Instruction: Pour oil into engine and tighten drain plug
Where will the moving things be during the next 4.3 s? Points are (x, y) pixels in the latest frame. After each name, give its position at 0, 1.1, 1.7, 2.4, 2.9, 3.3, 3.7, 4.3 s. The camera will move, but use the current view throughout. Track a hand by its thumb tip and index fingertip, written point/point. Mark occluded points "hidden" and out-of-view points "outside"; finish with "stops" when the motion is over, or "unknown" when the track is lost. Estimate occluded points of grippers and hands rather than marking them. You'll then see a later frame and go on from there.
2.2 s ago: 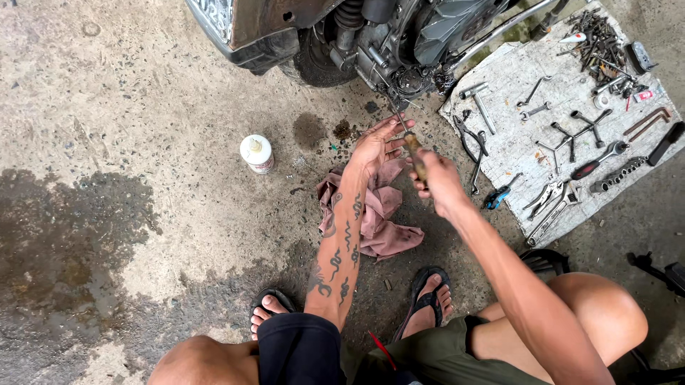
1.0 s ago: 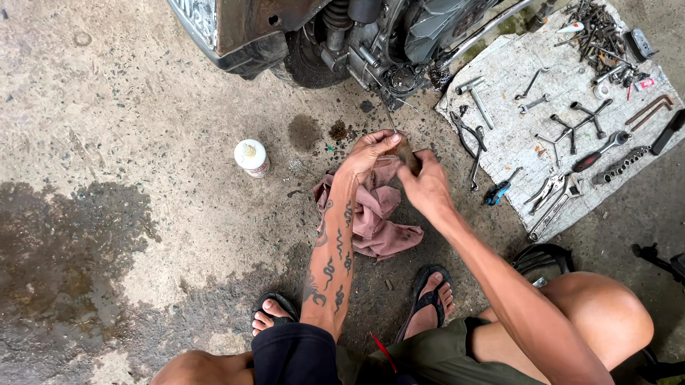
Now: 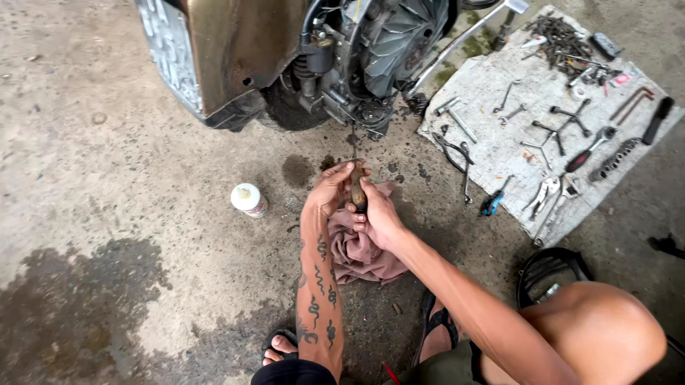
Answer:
wooden-handled screwdriver: (355, 171) (382, 171) (378, 163) stops
left hand: (359, 159)/(364, 158) (383, 162)/(382, 162) (379, 159)/(379, 160) (378, 159)/(378, 160) (379, 157)/(377, 157) (380, 155)/(381, 157) (380, 154)/(381, 153) (380, 164)/(379, 154)
right hand: (361, 179)/(353, 194) (387, 173)/(383, 183) (376, 187)/(389, 181) (384, 171)/(379, 183) (374, 176)/(378, 182) (379, 167)/(381, 180) (376, 169)/(376, 180) (382, 164)/(379, 180)

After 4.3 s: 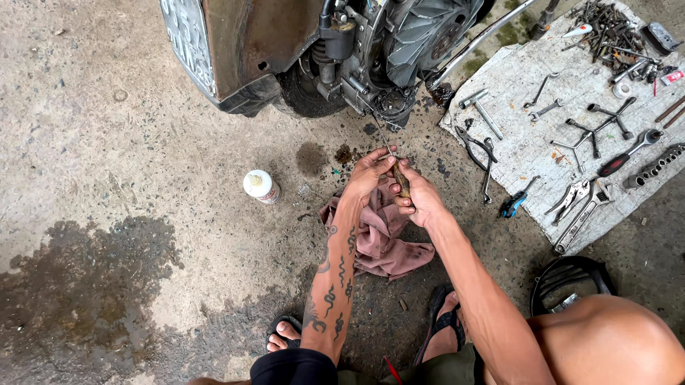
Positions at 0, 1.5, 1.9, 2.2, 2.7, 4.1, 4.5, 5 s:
wooden-handled screwdriver: (393, 160) (399, 162) (397, 163) (398, 159) (396, 159) (399, 162) (435, 199) (527, 176)
pink rag: (379, 232) (379, 232) (379, 232) (379, 232) (379, 232) (379, 232) (376, 230) (398, 232)
left hand: (396, 157)/(396, 147) (402, 151)/(408, 155) (400, 154)/(405, 152) (397, 152)/(402, 150) (397, 159)/(407, 153) (400, 159)/(408, 154) (368, 188)/(354, 183) (384, 210)/(380, 217)
right hand: (398, 158)/(393, 175) (405, 174)/(401, 176) (398, 168)/(399, 174) (393, 170)/(401, 177) (401, 169)/(399, 192) (400, 166)/(402, 190) (437, 202)/(459, 201) (533, 186)/(539, 198)

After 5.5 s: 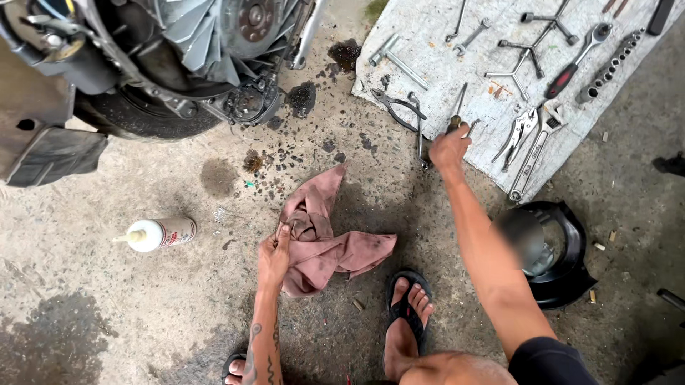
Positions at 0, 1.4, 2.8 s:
wooden-handled screwdriver: (456, 120) (427, 123) (427, 123)
pink rag: (321, 235) (308, 243) (258, 249)
long offset box wrench: (420, 132) (484, 134) (401, 182)
left hand: (288, 228)/(290, 255) (271, 228)/(265, 253) (266, 221)/(267, 202)
right hand: (439, 138)/(462, 128) (476, 144)/(475, 165) (263, 220)/(276, 205)

